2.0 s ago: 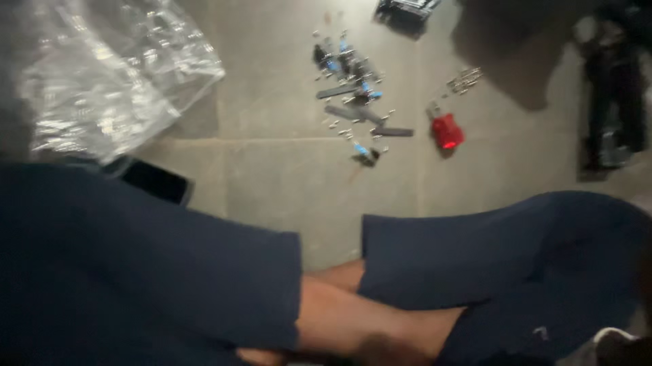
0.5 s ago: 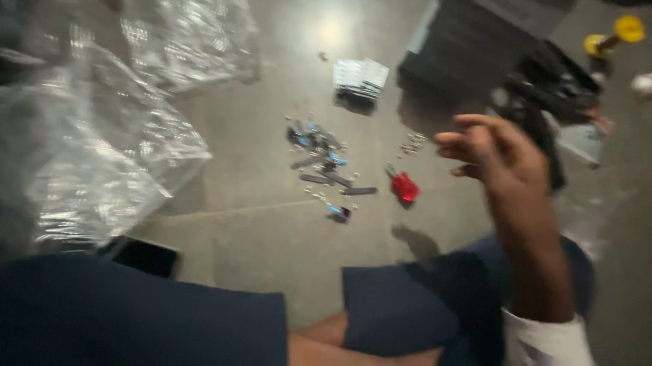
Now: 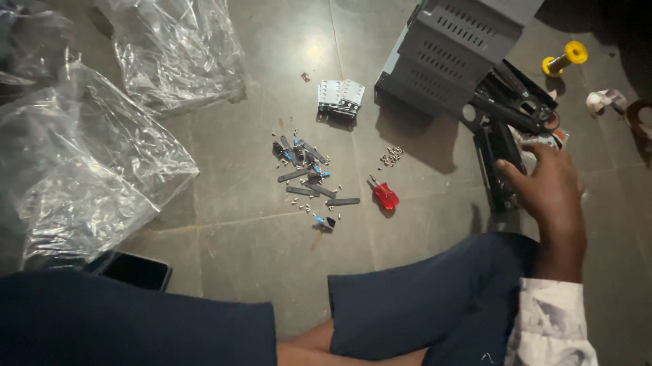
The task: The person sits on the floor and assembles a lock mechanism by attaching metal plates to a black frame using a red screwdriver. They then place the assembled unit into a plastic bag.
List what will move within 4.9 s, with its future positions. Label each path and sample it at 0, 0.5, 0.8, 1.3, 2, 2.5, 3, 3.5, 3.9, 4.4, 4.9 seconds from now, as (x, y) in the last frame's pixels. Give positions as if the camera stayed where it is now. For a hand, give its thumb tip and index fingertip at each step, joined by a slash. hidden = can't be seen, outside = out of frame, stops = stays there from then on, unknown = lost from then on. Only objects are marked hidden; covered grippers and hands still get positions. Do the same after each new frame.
black plastic faceplate frame: (504, 161) (500, 163) (504, 158) (574, 151) (285, 157) (257, 155) (281, 179) (298, 205) (306, 208) (325, 198) (300, 201)
small blue and black switch: (324, 222) (324, 222) (324, 222) (324, 222) hidden hidden (326, 165) (318, 170) (320, 168) (323, 170) (294, 194)
right hand: (499, 167)/(526, 149) (480, 180)/(527, 158) (489, 178)/(538, 142) (566, 165)/(584, 174) (308, 173)/(307, 161) (321, 224)/(317, 209) (327, 177)/(329, 161) (327, 176)/(327, 162) (323, 175)/(327, 163) (326, 177)/(327, 162) (313, 202)/(302, 184)

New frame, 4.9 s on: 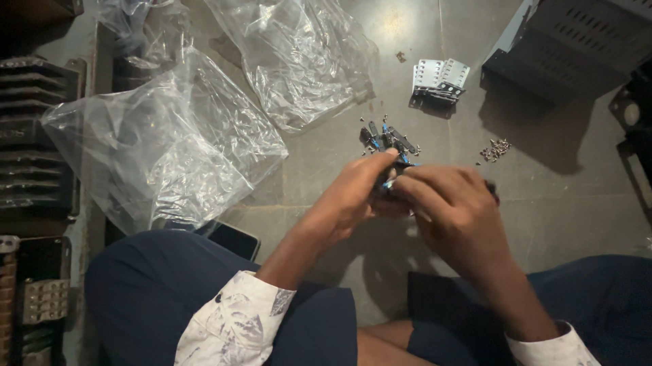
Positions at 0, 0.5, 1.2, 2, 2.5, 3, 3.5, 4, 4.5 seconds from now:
black plastic faceplate frame: (395, 193) (432, 125) (395, 115) (403, 105) (403, 106) (268, 54) (259, 68) (213, 52) (248, 59)
small blue and black switch: (391, 186) (419, 163) (412, 167) (413, 167) (411, 168) (359, 148) (307, 128) (255, 108) (281, 114)
clear plastic bag: (297, 59) (297, 59) (297, 59) (297, 59) (297, 59) (297, 59) (307, 35) (339, 129) (563, 197)
left hand: (388, 145)/(408, 167) (386, 139)/(413, 133) (394, 161)/(393, 116) (418, 177)/(394, 106) (423, 176)/(392, 109) (332, 115)/(287, 73) (311, 110)/(260, 74) (282, 100)/(225, 64) (303, 107)/(254, 71)
right hand: (414, 198)/(407, 178) (428, 176)/(435, 160) (420, 182)/(425, 162) (424, 180)/(428, 162) (424, 184)/(424, 164) (378, 171)/(374, 137) (306, 139)/(304, 127) (417, 171)/(408, 128) (616, 245)/(623, 232)

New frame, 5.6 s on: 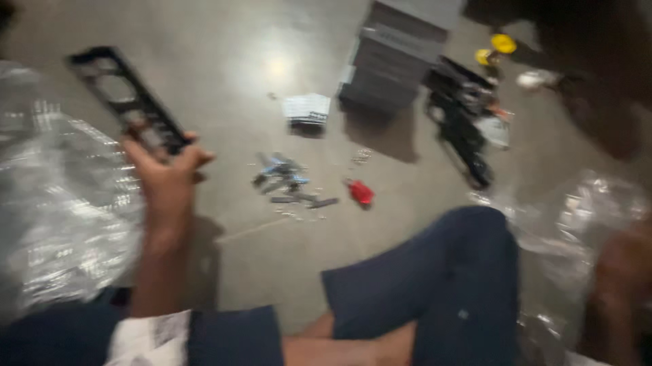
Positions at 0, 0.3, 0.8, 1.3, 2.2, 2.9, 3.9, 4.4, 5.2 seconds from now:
black plastic faceplate frame: (130, 105) (131, 106) (158, 106) (213, 121) (221, 116) (253, 128) (279, 137) (293, 141) (303, 140)
small blue and black switch: (174, 160) (175, 160) hidden hidden (249, 163) (271, 174) (285, 186) (287, 192) (291, 193)
clear plastic bag: (576, 229) (535, 281) (542, 314) hidden hidden hidden hidden hidden hidden
tiny silver screw: hidden hidden hidden hidden hidden (311, 154) (293, 184) (290, 188) hidden
left hand: (194, 148)/(143, 120) (193, 152)/(144, 123) (208, 150)/(167, 120) (247, 166)/(220, 134) (256, 164)/(227, 125) (277, 178)/(254, 136) (292, 192)/(270, 148) (297, 202)/(271, 150) (298, 200)/(284, 144)
right hand: (634, 209)/(638, 219) (552, 240)/(563, 250) (502, 268)/(529, 250) (360, 153)/(362, 145) (316, 193)/(318, 186) (319, 159)/(316, 152) (303, 188)/(298, 179) (299, 191)/(292, 181) (302, 186)/(306, 172)

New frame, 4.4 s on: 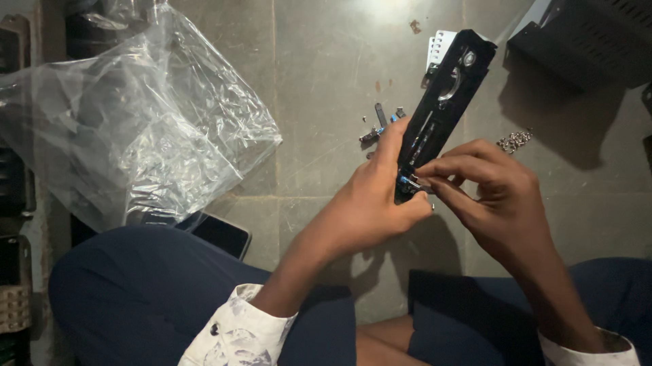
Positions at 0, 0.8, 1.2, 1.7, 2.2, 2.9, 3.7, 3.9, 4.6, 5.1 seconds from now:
black plastic faceplate frame: (444, 114) (469, 120) (470, 118) (459, 112) (455, 107) (409, 86) (420, 95) (429, 97) (524, 180) (416, 75)
small blue and black switch: (411, 183) (420, 191) (422, 193) (418, 186) (425, 177) (411, 157) (405, 161) (410, 161) (411, 156) (411, 152)
stubby red screwdriver: (490, 186) (490, 186) (490, 186) (490, 186) (490, 186) (496, 185) (493, 178) (505, 175) (505, 175) hidden
tiny silver screw: (416, 177) hidden hidden hidden (432, 173) hidden hidden hidden hidden hidden
left hand: (422, 201)/(405, 117) (426, 201)/(436, 119) (431, 201)/(440, 122) (427, 196)/(430, 114) (441, 193)/(427, 113) (423, 164)/(400, 99) (415, 172)/(399, 105) (423, 173)/(409, 101) (457, 185)/(503, 146) (426, 158)/(407, 91)
right hand: (427, 185)/(422, 169) (434, 180)/(447, 164) (440, 171)/(452, 166) (434, 165)/(442, 165) (443, 167)/(460, 162) (485, 197)/(492, 186) (485, 192)/(498, 174) (475, 148)/(486, 132) (472, 155)/(442, 156) (460, 157)/(445, 150)

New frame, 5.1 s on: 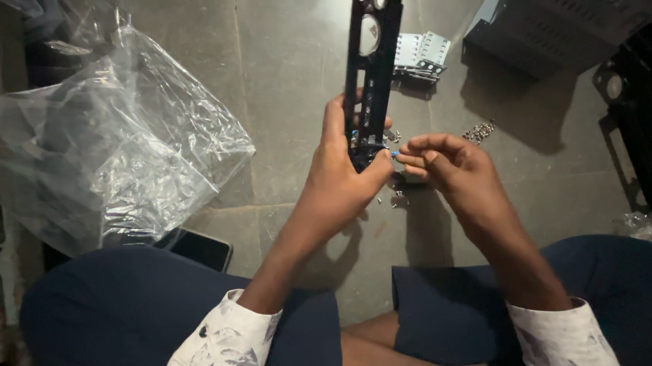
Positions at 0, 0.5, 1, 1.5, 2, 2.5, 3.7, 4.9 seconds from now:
black plastic faceplate frame: (370, 76) (367, 74) (371, 79) (374, 81) (376, 84) (377, 83) (378, 83) (409, 101)
small blue and black switch: (374, 150) (382, 142) (384, 144) (386, 148) (386, 150) (386, 149) (385, 152) (392, 170)
tiny silver screw: hidden hidden hidden (395, 152) (395, 154) (396, 153) hidden (405, 166)
left hand: (388, 154)/(364, 92) (391, 152)/(370, 97) (392, 153)/(370, 99) (396, 157)/(373, 100) (395, 158)/(370, 102) (395, 158)/(372, 103) (399, 160)/(376, 105) (406, 181)/(395, 128)
right hand: (426, 152)/(413, 147) (434, 142)/(412, 147) (413, 162)/(407, 141) (403, 165)/(400, 146) (403, 166)/(399, 150) (402, 167)/(399, 149) (454, 133)/(441, 111) (419, 172)/(413, 164)

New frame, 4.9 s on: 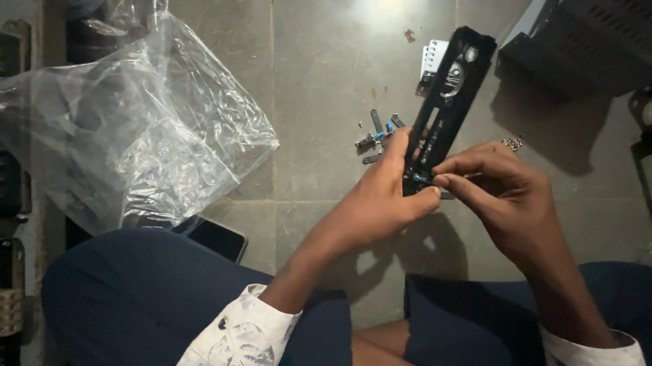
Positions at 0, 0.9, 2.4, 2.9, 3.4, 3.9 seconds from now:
black plastic faceplate frame: (446, 110) (456, 121) (458, 131) (460, 138) (460, 135) (424, 110)
small blue and black switch: (421, 179) (420, 186) (427, 195) (442, 202) (444, 198) (422, 171)
tiny silver screw: (433, 176) (426, 181) (436, 194) (447, 198) (448, 196) hidden
left hand: (436, 192)/(428, 136) (433, 200)/(429, 133) (441, 209)/(434, 154) (459, 215)/(457, 164) (455, 209)/(451, 160) (435, 178)/(418, 131)
right hand: (447, 184)/(442, 174) (435, 188)/(435, 175) (441, 193)/(457, 182) (450, 197)/(463, 188) (457, 196)/(459, 181) (495, 196)/(505, 172)

